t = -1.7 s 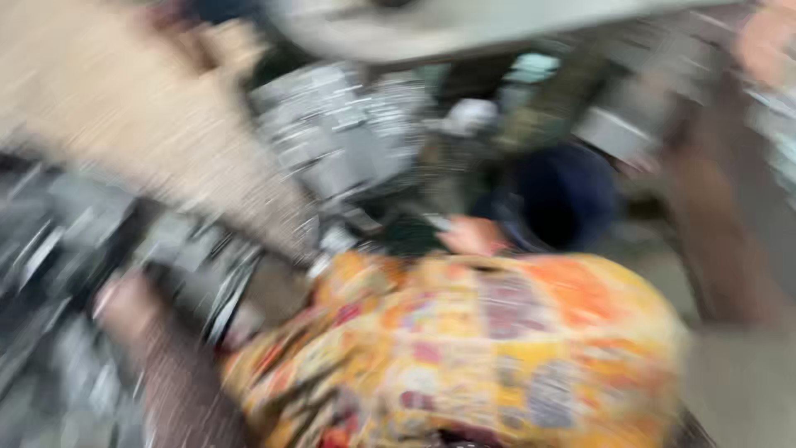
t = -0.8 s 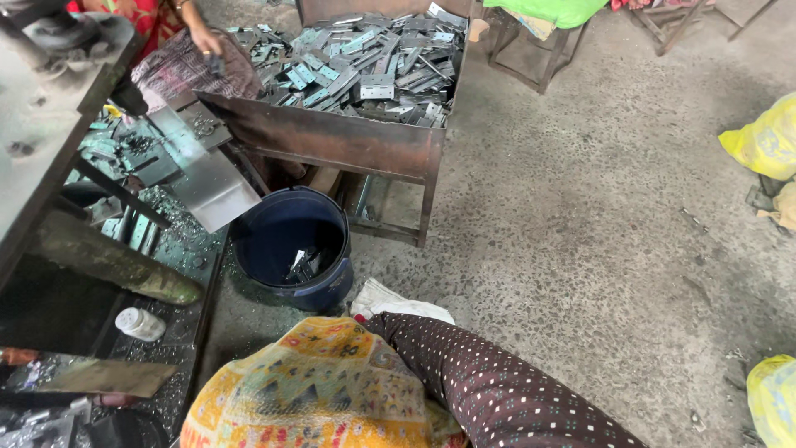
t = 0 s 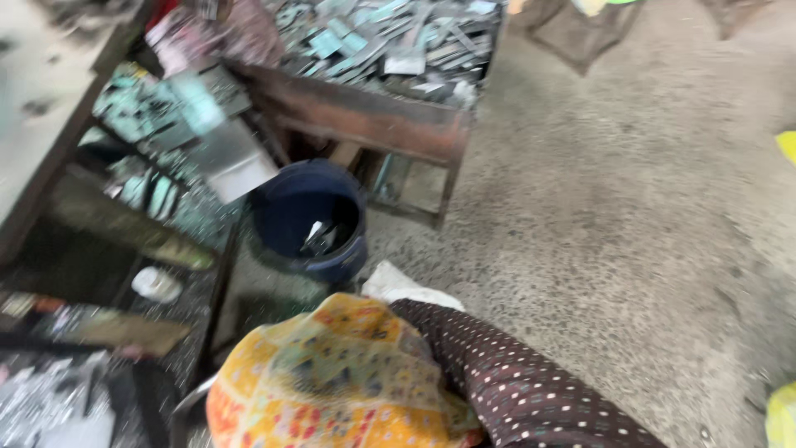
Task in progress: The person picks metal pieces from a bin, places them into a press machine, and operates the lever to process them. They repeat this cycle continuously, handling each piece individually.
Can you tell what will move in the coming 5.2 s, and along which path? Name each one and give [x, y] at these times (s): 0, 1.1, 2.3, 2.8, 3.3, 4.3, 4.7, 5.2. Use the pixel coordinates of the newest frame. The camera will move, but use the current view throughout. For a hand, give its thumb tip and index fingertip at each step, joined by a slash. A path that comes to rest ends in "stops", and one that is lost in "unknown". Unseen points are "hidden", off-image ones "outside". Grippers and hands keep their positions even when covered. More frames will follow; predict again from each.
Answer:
metal press lever handle: [193, 398] [226, 387] [240, 379] [230, 378] [243, 379] [243, 378] [229, 381] [207, 391]
steel hinge: hidden outside outside outside outside outside outside [100, 444]
left hand: [220, 413]/[220, 404] [124, 434]/[85, 431] [86, 442]/[80, 444] [92, 445]/[75, 447] outside outside outside [103, 444]/outside
right hand: [331, 360]/[330, 347] [256, 383]/[260, 358] [262, 378]/[264, 360] [257, 374]/[260, 355] [265, 378]/[269, 360] [264, 378]/[267, 359] [249, 382]/[257, 358] [218, 378]/[222, 356]

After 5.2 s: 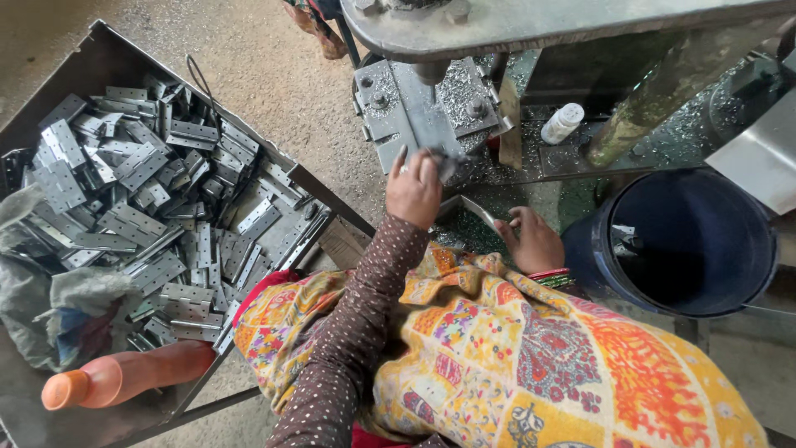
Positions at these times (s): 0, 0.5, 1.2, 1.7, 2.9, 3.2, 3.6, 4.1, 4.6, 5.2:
steel hinge: [438, 162] [413, 129] [426, 126] [427, 118] [424, 104] [419, 90] [417, 87] [411, 90] stops
steel hinge: hidden hidden hidden hidden hidden hidden hidden hidden [244, 226] [261, 227]
left hand: [438, 164]/[433, 164] [414, 151]/[401, 126] [432, 149]/[428, 143] [435, 146]/[429, 139] [429, 138]/[426, 134] [424, 127]/[424, 125] [426, 129]/[423, 124] [427, 140]/[424, 128] [243, 214]/[232, 205] [239, 231]/[241, 220]
right hand: [497, 222]/[515, 213] [492, 228]/[510, 223] [489, 241]/[511, 241] [497, 242]/[515, 238] [494, 247]/[511, 245] [493, 246]/[512, 249] [493, 243]/[511, 247] [491, 248]/[509, 246] [484, 246]/[509, 244] [491, 245]/[515, 247]

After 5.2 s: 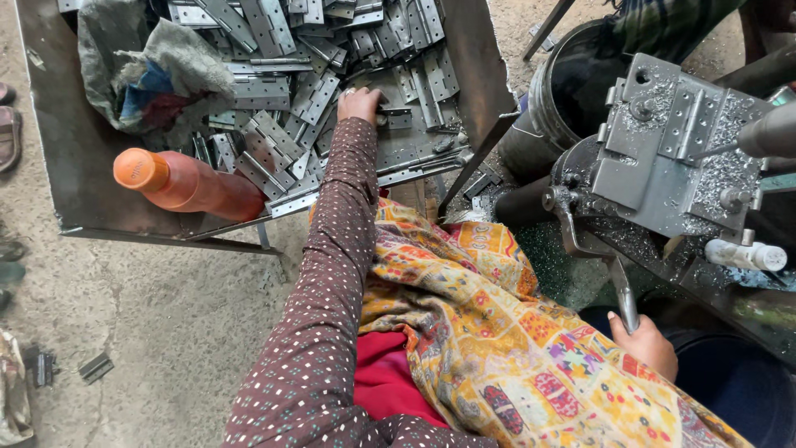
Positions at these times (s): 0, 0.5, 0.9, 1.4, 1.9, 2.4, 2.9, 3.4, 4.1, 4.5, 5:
metal press lever handle: [623, 295] [615, 286] [618, 288] [618, 285] [616, 286] [621, 283] [610, 292] [613, 290] [601, 290] [635, 293] [642, 293]
steel hinge: [690, 122] [690, 122] [690, 122] [690, 122] [700, 110] [701, 107] [714, 95] hidden hidden hidden hidden
steel hinge: [391, 118] [414, 105] [526, 134] [677, 187] [686, 173] [686, 170] [701, 163] [714, 143] [708, 128] [688, 197] [730, 178]
left hand: [370, 106]/[378, 96] [412, 110]/[404, 96] [518, 162]/[520, 143] [651, 227]/[685, 199] [662, 209]/[654, 197] [665, 204]/[660, 191] [670, 203]/[670, 187] [677, 187]/[670, 172] [674, 175]/[670, 164] [651, 234]/[668, 216] [718, 199]/[721, 190]
right hand: [611, 314]/[626, 330] [607, 307]/[623, 320] [608, 310]/[627, 323] [611, 313]/[630, 326] [607, 313]/[621, 324] [611, 314]/[626, 323] [601, 311]/[613, 317] [600, 313]/[612, 318] [582, 316]/[594, 318] [627, 312]/[645, 323] [633, 314]/[650, 322]

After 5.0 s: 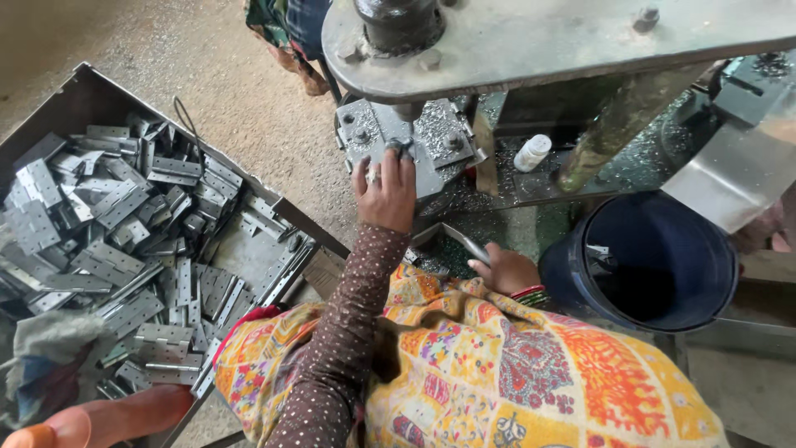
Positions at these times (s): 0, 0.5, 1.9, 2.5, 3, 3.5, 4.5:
steel hinge: [398, 154] [393, 165] [409, 158] [411, 148] [408, 139] [399, 132] [396, 128]
left hand: [406, 169]/[402, 163] [386, 189]/[372, 162] [415, 187]/[409, 175] [413, 174]/[410, 168] [411, 180]/[409, 174] [408, 169]/[404, 166] [270, 230]/[260, 228]

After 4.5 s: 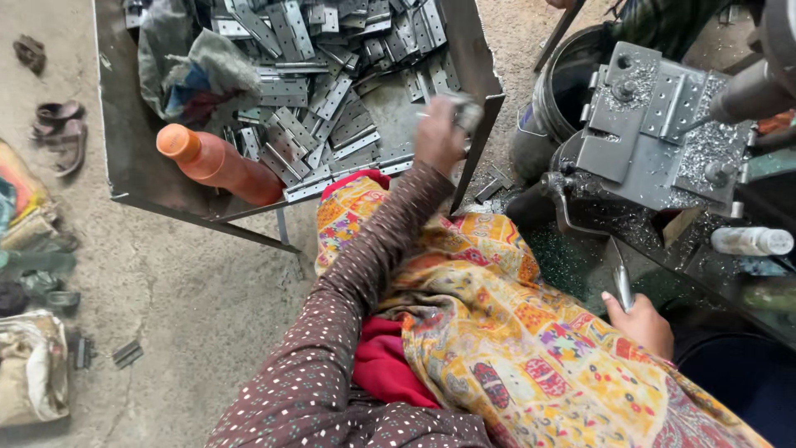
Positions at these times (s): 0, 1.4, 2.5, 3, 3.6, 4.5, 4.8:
metal press lever handle: [621, 276] [609, 269] [614, 276] [623, 277] [602, 284] [623, 277] [611, 285]
steel hinge: [674, 106] [674, 106] [674, 106] [664, 104] [671, 95] [684, 80] hidden
steel hinge: hidden [332, 99] [634, 155] [655, 169] [661, 157] [675, 141] [683, 126]
left hand: [471, 118]/[463, 110] [331, 106]/[325, 93] [633, 182]/[625, 141] [664, 207]/[643, 178] [646, 196]/[643, 174] [653, 177]/[652, 170] [656, 169]/[647, 163]
right hand: [606, 295]/[626, 311] [593, 291]/[613, 306] [607, 298]/[627, 311] [615, 303]/[636, 315] [595, 304]/[606, 315] [611, 305]/[628, 321] [597, 306]/[613, 317]

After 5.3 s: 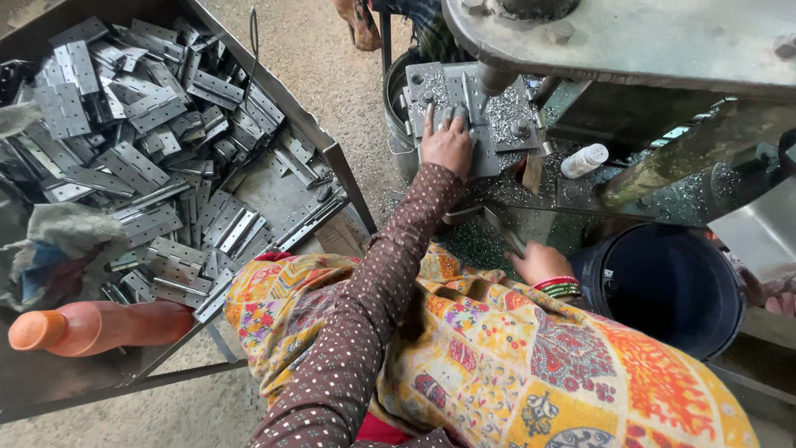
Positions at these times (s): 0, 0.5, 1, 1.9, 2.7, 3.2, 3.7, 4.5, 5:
steel hinge: [466, 98] [462, 90] [475, 158] [469, 142] [463, 129] [464, 109] [465, 97] [466, 87] [440, 94]
left hand: [464, 138]/[462, 133] [460, 127]/[460, 120] [465, 180]/[465, 168] [476, 170]/[463, 148] [464, 156]/[459, 143] [466, 147]/[461, 137] [466, 131]/[463, 120] [469, 128]/[464, 123] [329, 160]/[319, 140]
right hand: [510, 258]/[527, 260] [498, 260]/[514, 260] [500, 248]/[520, 251] [496, 256]/[521, 258] [497, 260]/[512, 261] [496, 262]/[511, 263] [498, 257]/[515, 258] stops

